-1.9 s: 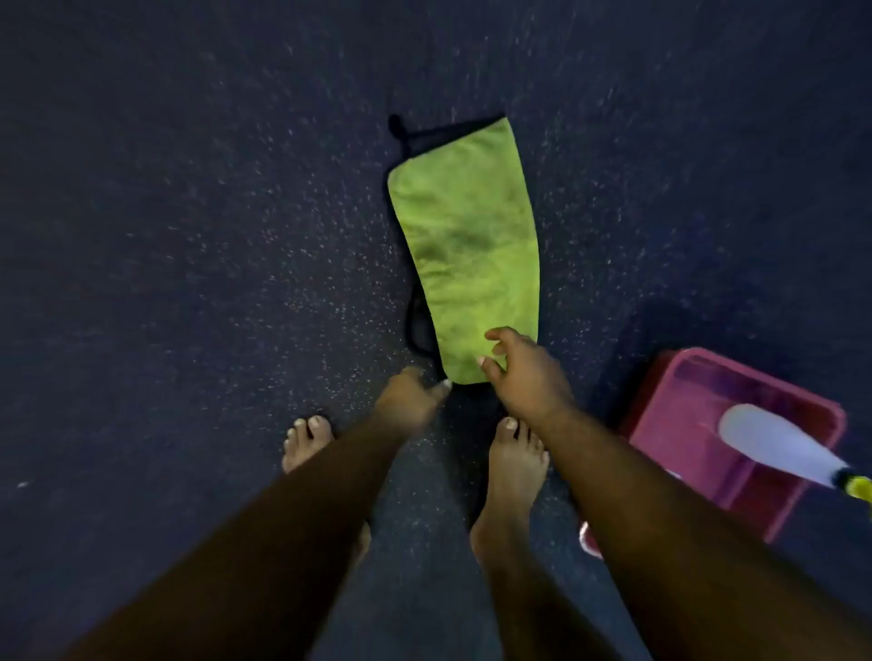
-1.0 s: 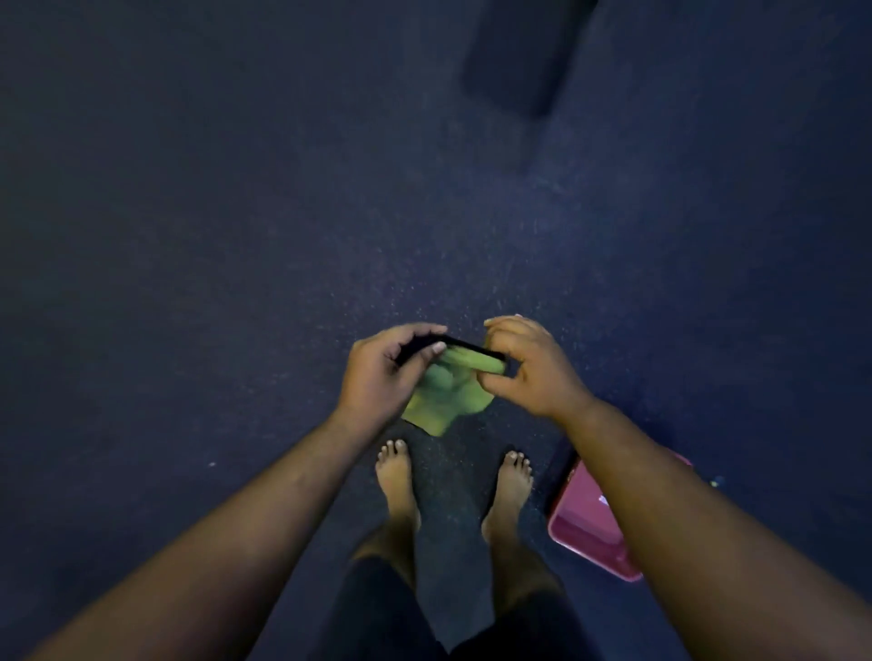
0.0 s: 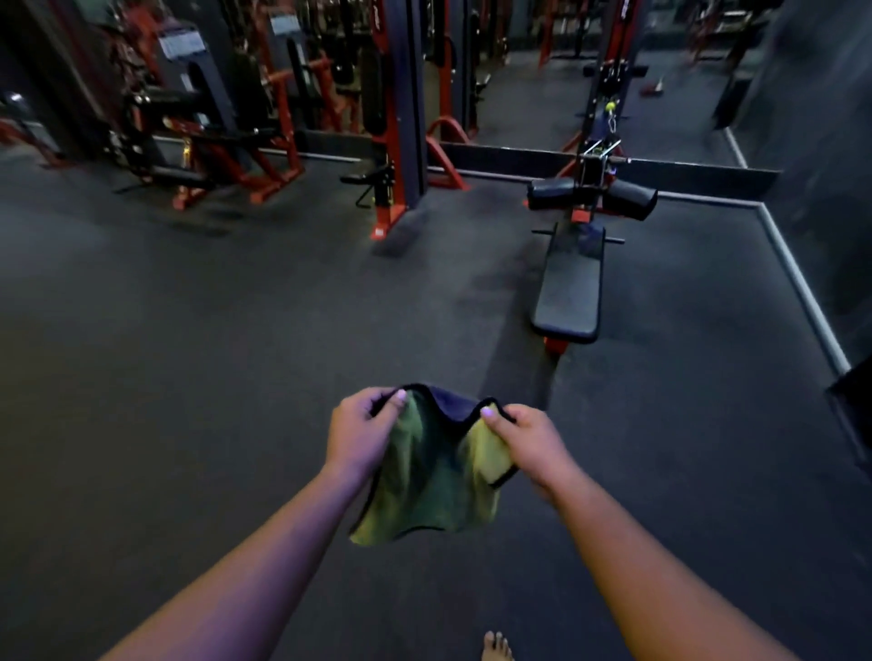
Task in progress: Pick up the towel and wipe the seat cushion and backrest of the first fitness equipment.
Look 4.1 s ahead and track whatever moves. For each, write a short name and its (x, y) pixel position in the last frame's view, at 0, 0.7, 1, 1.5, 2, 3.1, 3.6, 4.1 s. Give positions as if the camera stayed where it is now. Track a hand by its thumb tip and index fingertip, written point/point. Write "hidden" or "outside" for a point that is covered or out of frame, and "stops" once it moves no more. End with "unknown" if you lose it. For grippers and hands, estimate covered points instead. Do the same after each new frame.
green and gray microfiber towel: (433, 463) (405, 364) (382, 307) (442, 238) (513, 213) (599, 212) (591, 242) (572, 269)
left hand: (401, 397)/(404, 397) (405, 322)/(424, 305) (391, 248)/(403, 239) (436, 191)/(452, 179) (492, 145)/(496, 144) (579, 199)/(574, 196) (575, 233)/(576, 242) (570, 302)/(558, 309)
right hand: (480, 414)/(493, 434) (442, 317)/(443, 315) (416, 291)/(415, 298) (470, 232)/(473, 228) (519, 182)/(526, 179) (622, 194)/(627, 188) (601, 218)/(600, 219) (595, 276)/(583, 275)

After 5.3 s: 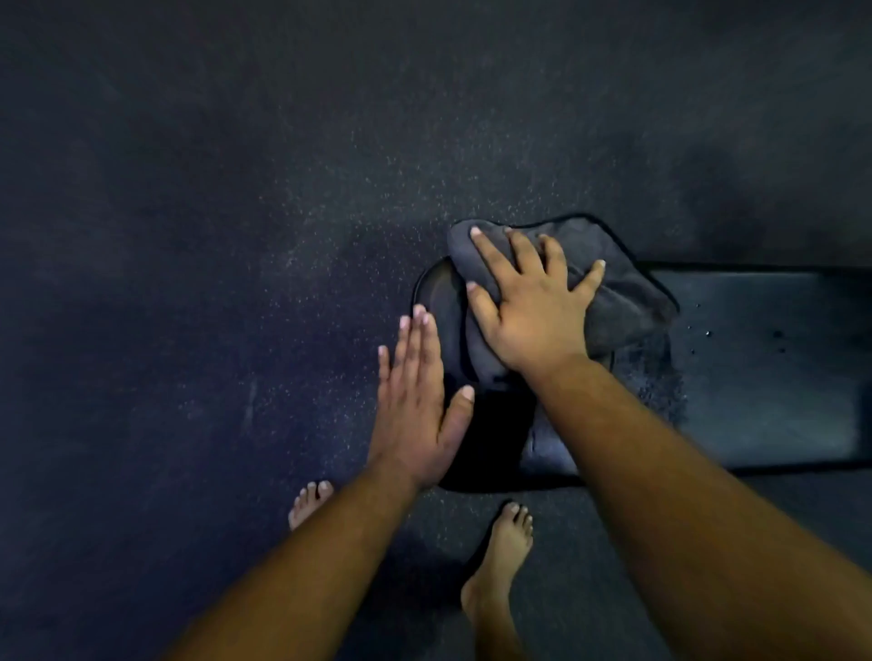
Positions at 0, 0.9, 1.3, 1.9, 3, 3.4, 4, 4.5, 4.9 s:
green and gray microfiber towel: (556, 293) (611, 370) (697, 398) (577, 322) (700, 318) (558, 293) (670, 400) (721, 371) (735, 331)
left hand: (464, 383)/(425, 316) (476, 370)/(444, 302) (506, 359)/(476, 292) (505, 361)/(472, 290) (493, 361)/(476, 289) (481, 377)/(446, 301) (571, 404)/(564, 329) (645, 373)/(628, 301) (632, 378)/(630, 299)
right hand: (474, 285)/(482, 231) (519, 387)/(557, 322) (603, 413)/(652, 362) (513, 370)/(529, 300) (623, 299)/(677, 257) (486, 291)/(521, 230) (596, 407)/(648, 351) (647, 389)/(679, 323) (679, 357)/(707, 290)

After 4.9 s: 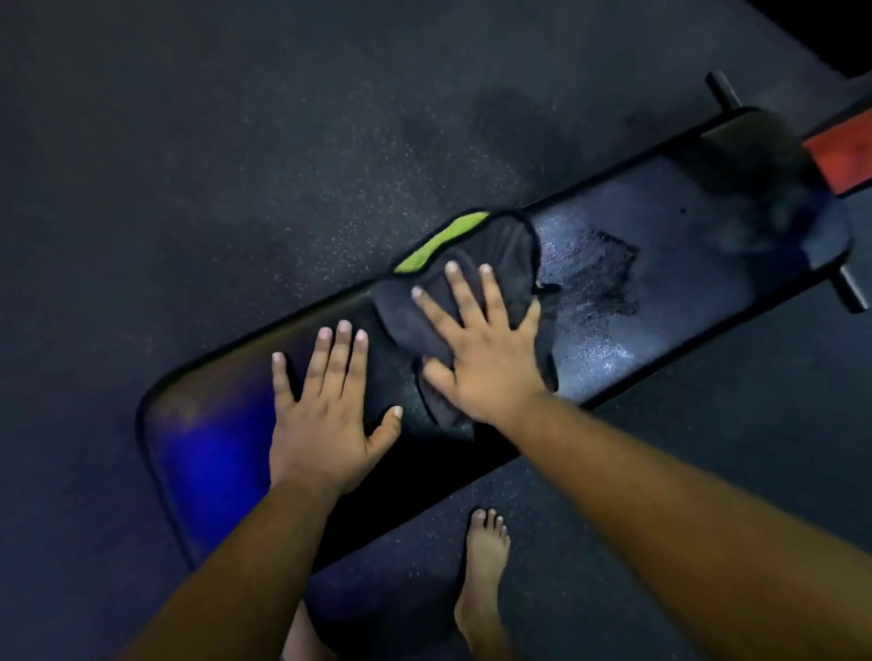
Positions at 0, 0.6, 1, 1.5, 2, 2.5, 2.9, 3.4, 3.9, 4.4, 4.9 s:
green and gray microfiber towel: (466, 313) (472, 299) (331, 341) (455, 408) (623, 333) (739, 280) (722, 241) (696, 172) (800, 240) (797, 179) (816, 195)
left hand: (392, 404)/(353, 334) (289, 467)/(239, 402) (228, 557)/(171, 464) (250, 544)/(216, 446) (403, 453)/(363, 371) (549, 375)/(503, 300) (583, 336)/(532, 265) (579, 269)/(534, 200) (646, 262)/(611, 199) (634, 271)/(612, 201) (634, 273)/(613, 201)
right hand: (427, 363)/(424, 289) (426, 331)/(435, 261) (294, 387)/(291, 312) (400, 445)/(425, 376) (567, 349)/(600, 295) (687, 310)/(705, 259) (680, 286)/(693, 226) (657, 189)/(670, 144) (733, 243)/(786, 210) (739, 146)/(783, 130) (753, 185)/(805, 151)

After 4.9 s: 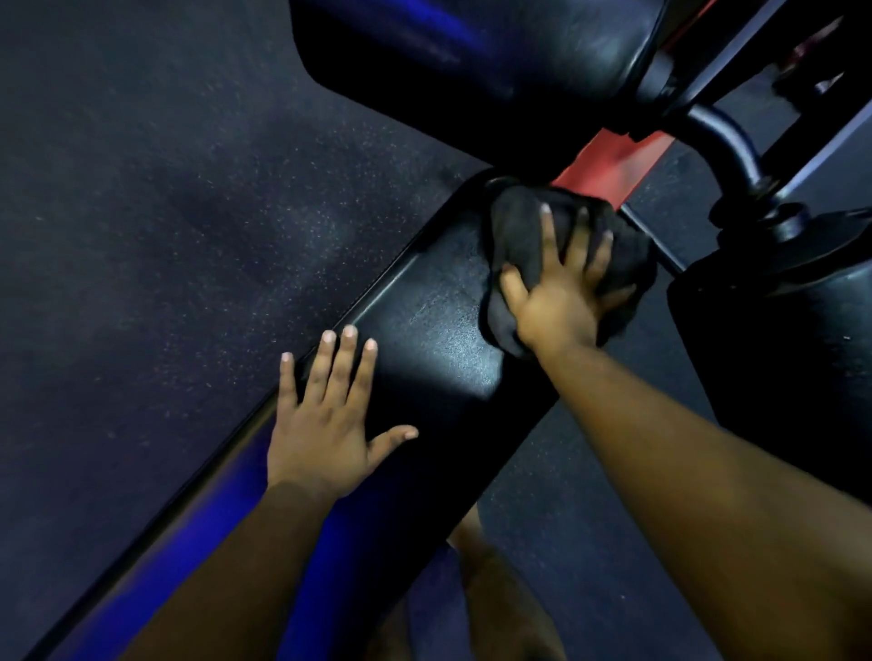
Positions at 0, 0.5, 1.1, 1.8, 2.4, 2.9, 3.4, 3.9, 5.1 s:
green and gray microfiber towel: (568, 266) (581, 310) (500, 237) (444, 414) (478, 340) (426, 348) (323, 450) (221, 598) hidden
left hand: (408, 426)/(365, 344) (408, 423)/(365, 343) (406, 422)/(354, 340) (372, 474)/(330, 393) (337, 528)/(292, 449) (258, 621)/(200, 551) outside outside unknown
right hand: (507, 269)/(547, 213) (541, 324)/(581, 271) (424, 242)/(452, 190) (424, 473)/(414, 395) (428, 374)/(448, 300) (367, 373)/(390, 297) (278, 481)/(299, 403) (147, 634)/(198, 542) unknown

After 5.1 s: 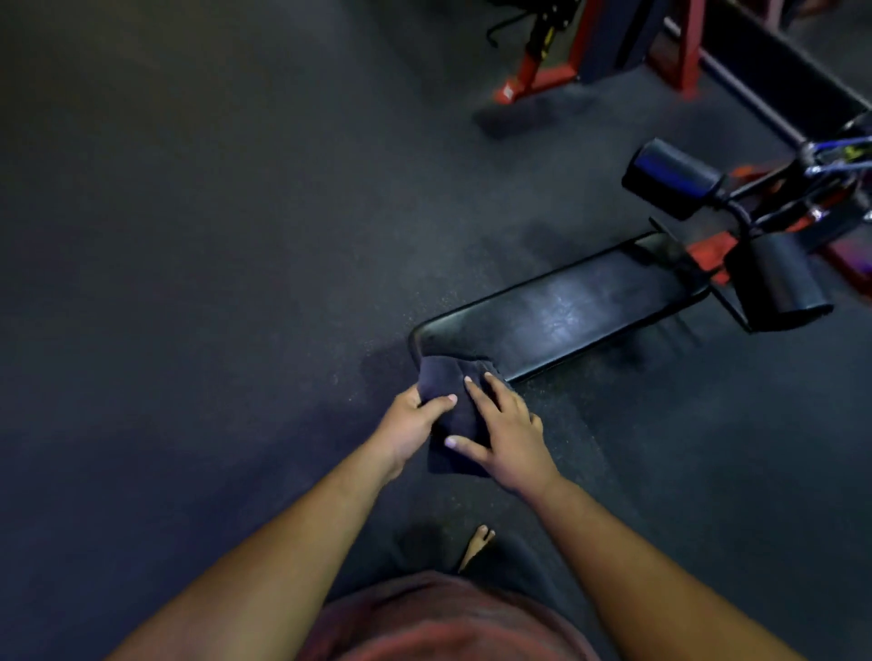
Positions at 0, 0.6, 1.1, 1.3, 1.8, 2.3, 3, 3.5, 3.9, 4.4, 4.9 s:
green and gray microfiber towel: (461, 412) (264, 322) (321, 176) (346, 130) (441, 74) (522, 66) (637, 109) (698, 150) (693, 161) (686, 161) (663, 160)
left hand: (452, 403)/(456, 392) (259, 326)/(266, 272) (275, 116)/(284, 118) (312, 58)/(320, 61) (425, 49)/(425, 58) (525, 33)/(531, 38) (646, 88)/(651, 94) (701, 109)/(698, 128) (703, 151)/(708, 172) (700, 147)/(709, 167) (703, 140)/(711, 166)
right hand: (448, 438)/(467, 380) (270, 293)/(287, 279) (377, 151)/(385, 160) (392, 106)/(412, 121) (459, 16)/(471, 44) (565, 71)/(573, 83) (680, 115)/(651, 142) (706, 138)/(717, 167) (694, 154)/(718, 166) (688, 155)/(708, 170) (670, 160)/(680, 179)

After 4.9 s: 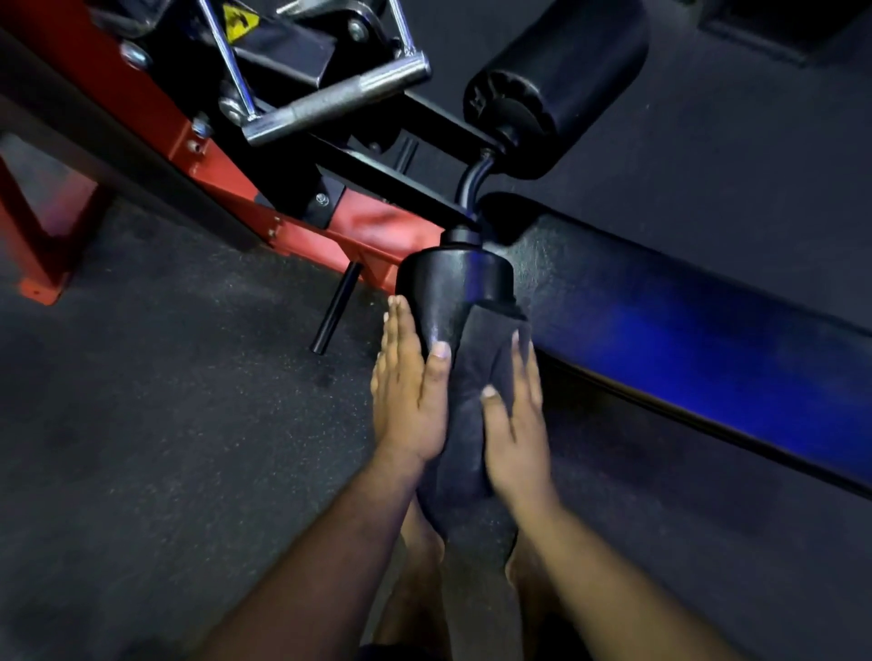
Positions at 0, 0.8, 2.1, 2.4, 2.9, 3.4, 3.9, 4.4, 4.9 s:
green and gray microfiber towel: (484, 395) (464, 318) (585, 47) (565, 66) (575, 78) (580, 57) (593, 25) (613, 36) (625, 59)
left hand: (439, 342)/(399, 297) (421, 327)/(393, 302) (539, 119)/(482, 36) (503, 115)/(482, 54) (513, 99)/(483, 20) (529, 121)/(482, 35) (555, 115)/(477, 39) stops
right hand: (483, 382)/(510, 330) (433, 333)/(445, 274) (523, 48)/(534, 23) (523, 72)/(528, 41) (555, 71)/(589, 36) (531, 40)/(539, 14) (529, 1)/(534, 6) outside (620, 67)/(663, 28)

